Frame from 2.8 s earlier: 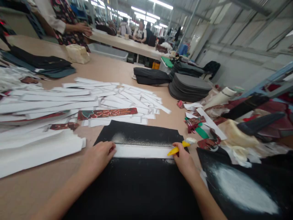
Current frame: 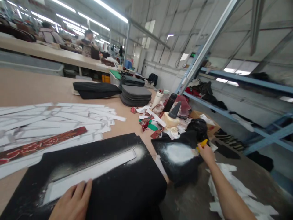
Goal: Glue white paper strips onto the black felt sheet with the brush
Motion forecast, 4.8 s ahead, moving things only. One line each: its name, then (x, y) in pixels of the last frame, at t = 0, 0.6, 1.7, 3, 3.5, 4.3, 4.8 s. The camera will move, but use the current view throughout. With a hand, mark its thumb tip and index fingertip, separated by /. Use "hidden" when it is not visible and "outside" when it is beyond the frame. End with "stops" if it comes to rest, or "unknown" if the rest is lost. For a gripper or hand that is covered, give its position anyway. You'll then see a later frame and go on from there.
yellow-handled brush: (201, 145) (69, 167) (45, 169) (149, 142) (138, 151) (132, 149) (132, 148)
white strip with red patterned side: (92, 175) (92, 175) (92, 175) (92, 175) (99, 171) (89, 165) outside
left hand: (75, 197)/(92, 180) (83, 197)/(92, 180) (95, 189)/(97, 181) (134, 152)/(134, 154) (124, 149)/(125, 150) (90, 149)/(88, 150) unknown
right hand: (197, 142)/(197, 145) (70, 163)/(71, 164) (37, 179)/(39, 179) (147, 143)/(145, 141) (138, 152)/(134, 149) (127, 156)/(128, 150) unknown

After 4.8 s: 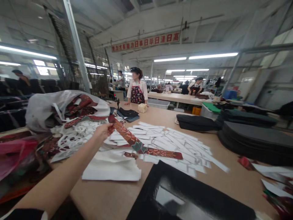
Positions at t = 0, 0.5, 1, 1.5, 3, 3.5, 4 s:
yellow-handled brush: outside outside outside (208, 215) hidden (150, 174) (145, 174)
white strip with red patterned side: (148, 154) (126, 127) hidden hidden hidden hidden hidden

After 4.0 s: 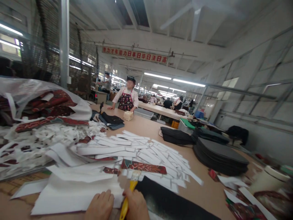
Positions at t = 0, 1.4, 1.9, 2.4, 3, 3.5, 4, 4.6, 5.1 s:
yellow-handled brush: (129, 196) (121, 199) (133, 186) outside outside outside outside outside outside
white strip with red patterned side: hidden hidden (72, 170) outside outside outside outside outside outside
right hand: (129, 202)/(124, 197) (125, 203)/(118, 200) (123, 193)/(123, 185) outside outside outside outside outside outside

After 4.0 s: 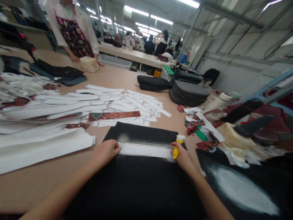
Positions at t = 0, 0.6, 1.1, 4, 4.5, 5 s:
yellow-handled brush: (178, 147) (174, 145) (161, 155) hidden hidden (174, 142)
left hand: (119, 147)/(117, 150) (118, 147)/(116, 149) (129, 158)/(136, 152) unknown
right hand: (173, 150)/(171, 145) (176, 150)/(171, 145) (160, 158)/(155, 156) unknown

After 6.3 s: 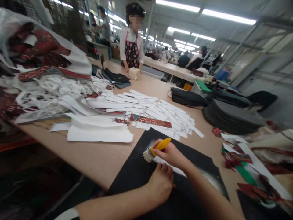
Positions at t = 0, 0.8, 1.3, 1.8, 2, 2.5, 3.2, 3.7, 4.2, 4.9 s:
yellow-handled brush: (156, 149) (237, 176) (245, 190) (230, 187) (229, 188) (220, 184) (219, 182) (220, 181) (196, 175) (192, 167)
white strip with red patterned side: (173, 168) (173, 168) (173, 168) (173, 168) (173, 168) (173, 164) (172, 164) (175, 165) (179, 159) (125, 110)
left hand: (176, 186)/(171, 174) (182, 173)/(180, 175) (210, 181)/(208, 183) (209, 179)/(205, 180) (212, 181)/(209, 182) (198, 167)/(198, 169) (195, 157)/(194, 158) (195, 176)/(193, 175) (186, 150)/(185, 153) (117, 94)/(115, 95)
right hand: (156, 149)/(155, 148) (232, 172)/(230, 174) (242, 186)/(236, 181) (225, 189)/(221, 176) (225, 189)/(221, 176) (217, 184)/(213, 177) (217, 187)/(212, 175) (208, 179)/(215, 173) (194, 176)/(189, 170) (184, 172)/(182, 166)

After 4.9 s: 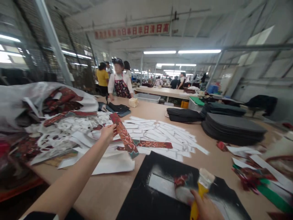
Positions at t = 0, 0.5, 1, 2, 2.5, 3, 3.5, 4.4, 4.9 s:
yellow-handled brush: (201, 193) (201, 191) (201, 190) (194, 195) (164, 171) (236, 200) (179, 174) (137, 162) (137, 164)
white strip with red patterned side: (125, 137) (116, 101) hidden hidden hidden hidden hidden hidden hidden
left hand: (117, 124)/(115, 125) (117, 102)/(116, 100) (167, 161)/(165, 149) (149, 177)/(152, 167) (158, 196)/(158, 193) (157, 195)/(158, 194) (141, 182)/(144, 181) (126, 170)/(124, 171) (125, 167)/(126, 169)

